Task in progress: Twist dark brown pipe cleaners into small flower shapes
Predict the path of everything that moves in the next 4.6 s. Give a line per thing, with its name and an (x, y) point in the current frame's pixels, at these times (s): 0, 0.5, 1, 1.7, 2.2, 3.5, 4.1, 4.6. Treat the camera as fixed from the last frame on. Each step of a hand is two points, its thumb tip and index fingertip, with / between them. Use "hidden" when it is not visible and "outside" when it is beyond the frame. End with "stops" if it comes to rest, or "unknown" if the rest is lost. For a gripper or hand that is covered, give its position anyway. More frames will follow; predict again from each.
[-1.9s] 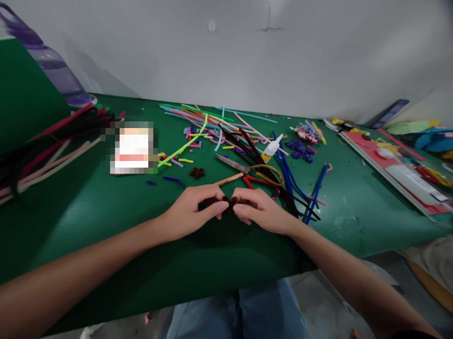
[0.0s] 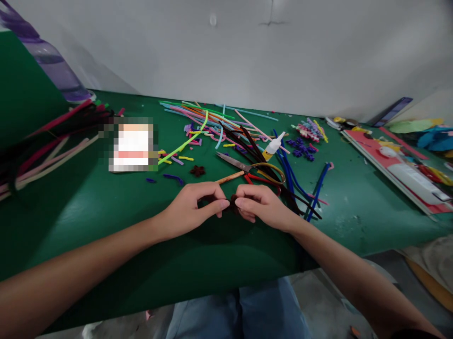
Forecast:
left hand: (229, 202)/(222, 211) (229, 205)/(223, 214) (229, 205)/(224, 215) (230, 206)/(223, 215) (231, 210)/(222, 220) stops
right hand: (236, 202)/(246, 211) (236, 203)/(248, 212) (234, 203)/(244, 211) (231, 206)/(239, 212) (228, 210)/(237, 215) stops

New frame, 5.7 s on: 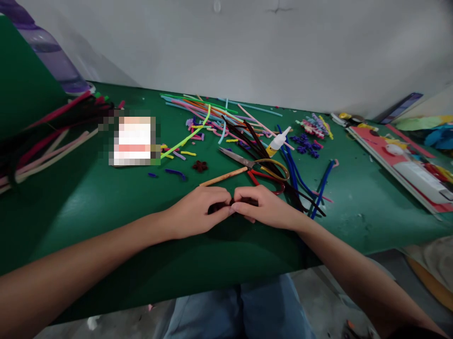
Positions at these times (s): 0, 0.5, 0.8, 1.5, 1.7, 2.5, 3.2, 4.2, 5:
left hand: (234, 208)/(224, 216) (235, 207)/(226, 215) (236, 205)/(228, 214) (229, 192)/(227, 209) (233, 200)/(228, 206) (235, 204)/(228, 207) (235, 203)/(229, 206) stops
right hand: (232, 207)/(241, 214) (236, 194)/(244, 210) (235, 199)/(243, 209) (240, 192)/(249, 206) (240, 191)/(251, 206) (237, 199)/(244, 210) (235, 203)/(243, 213) (231, 208)/(230, 214) (230, 211)/(228, 215)

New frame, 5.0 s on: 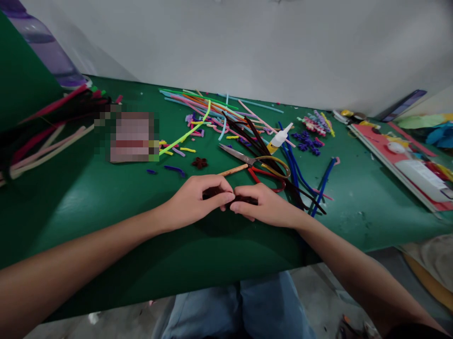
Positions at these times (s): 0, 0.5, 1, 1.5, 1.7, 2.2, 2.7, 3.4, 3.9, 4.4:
dark brown pipe cleaner flower: (231, 202) (231, 202) (231, 202) (233, 203) (236, 202) (237, 201) (236, 197) (237, 197) (235, 191) (247, 172)
left hand: (234, 196)/(230, 202) (235, 198)/(229, 203) (235, 197)/(230, 201) (234, 199)/(231, 203) (235, 203)/(232, 205) (233, 200)/(230, 203) (234, 198)/(230, 203) (234, 196)/(227, 202) (231, 192)/(226, 200) (225, 180)/(228, 188)
right hand: (230, 208)/(228, 212) (229, 209)/(231, 213) (229, 209)/(231, 213) (229, 211)/(235, 215) (228, 214)/(236, 216) (230, 211)/(242, 213) (237, 195)/(245, 203) (244, 185)/(246, 202) (240, 192)/(243, 203) (249, 174)/(252, 188)

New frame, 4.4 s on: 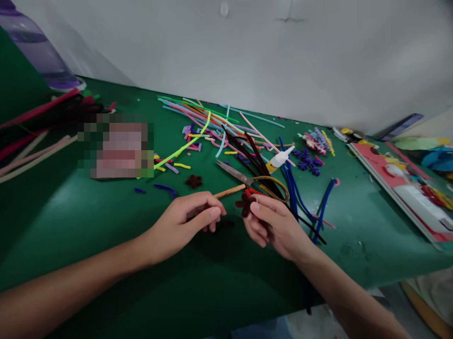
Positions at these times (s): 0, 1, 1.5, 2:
dark brown pipe cleaner flower: (246, 203) (225, 231) (227, 228) (229, 225)
left hand: (220, 212)/(223, 220) (219, 230)/(217, 231) unknown
right hand: (247, 205)/(249, 222) (226, 238)/(231, 251) unknown

